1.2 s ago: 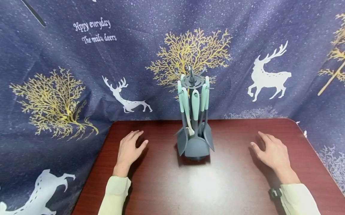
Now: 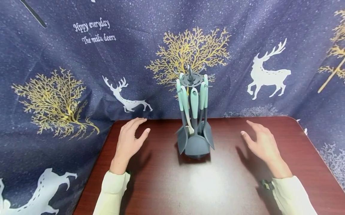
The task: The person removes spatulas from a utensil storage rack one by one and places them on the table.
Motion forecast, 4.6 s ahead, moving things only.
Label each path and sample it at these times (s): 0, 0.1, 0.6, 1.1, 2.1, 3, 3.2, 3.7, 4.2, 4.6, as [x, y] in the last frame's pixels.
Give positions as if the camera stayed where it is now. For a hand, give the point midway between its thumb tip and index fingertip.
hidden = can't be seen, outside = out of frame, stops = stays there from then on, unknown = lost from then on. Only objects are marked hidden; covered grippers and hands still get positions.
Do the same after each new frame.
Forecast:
left hand: [146, 124] [147, 124] [146, 116] [146, 109] [152, 94] [163, 81] [164, 79] [170, 75] [178, 72] [183, 71]
right hand: [245, 126] [245, 126] [239, 124] [233, 123] [225, 120] [218, 119] [217, 119] [214, 117] [210, 117] [208, 116]

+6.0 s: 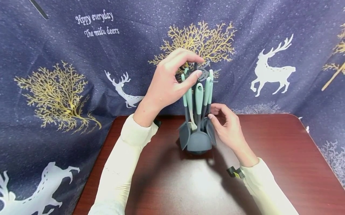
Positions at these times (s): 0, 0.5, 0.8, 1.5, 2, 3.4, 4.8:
gray spatula with mint handle: [209, 108] [209, 108] [209, 108] [209, 108] [210, 107] [214, 107] [225, 111]
right hand: [209, 111] [209, 111] [208, 112] [208, 112] [209, 111] [213, 110] [224, 114]

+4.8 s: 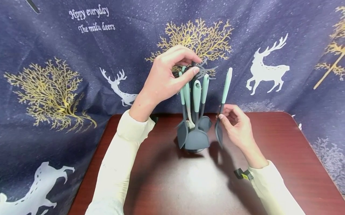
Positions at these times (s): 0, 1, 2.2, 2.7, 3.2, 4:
gray spatula with mint handle: [222, 109] [229, 115] [232, 125] [234, 132] [235, 136] [231, 145]
right hand: [221, 112] [229, 118] [231, 128] [234, 134] [235, 137] [232, 146]

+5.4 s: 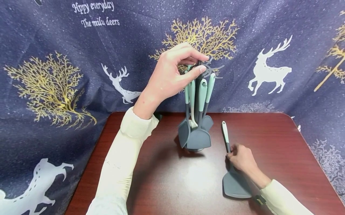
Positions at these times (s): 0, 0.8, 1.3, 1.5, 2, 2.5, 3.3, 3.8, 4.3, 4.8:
right hand: [230, 154] [230, 155] [230, 155] [230, 155] [230, 147] [230, 136] [227, 124] [223, 120] [217, 117] [214, 113]

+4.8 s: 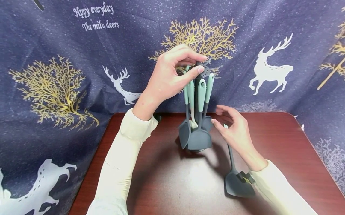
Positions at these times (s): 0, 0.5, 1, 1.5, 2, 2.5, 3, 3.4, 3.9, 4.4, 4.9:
right hand: [214, 113] [210, 109] [207, 106] [205, 106] [204, 108] [204, 109] [205, 108] [206, 108] [207, 109] stops

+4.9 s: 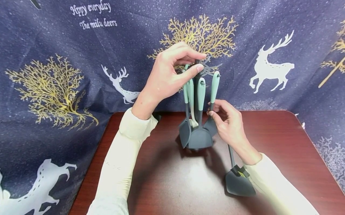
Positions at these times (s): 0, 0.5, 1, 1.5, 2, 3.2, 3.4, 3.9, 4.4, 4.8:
gray spatula with mint handle: [212, 105] [213, 106] [215, 106] [218, 106] [222, 105] [240, 105] [242, 106] [246, 108] [251, 110] [254, 113]
right hand: [209, 108] [209, 109] [211, 109] [214, 108] [219, 106] [237, 106] [239, 106] [244, 109] [249, 111] [254, 113]

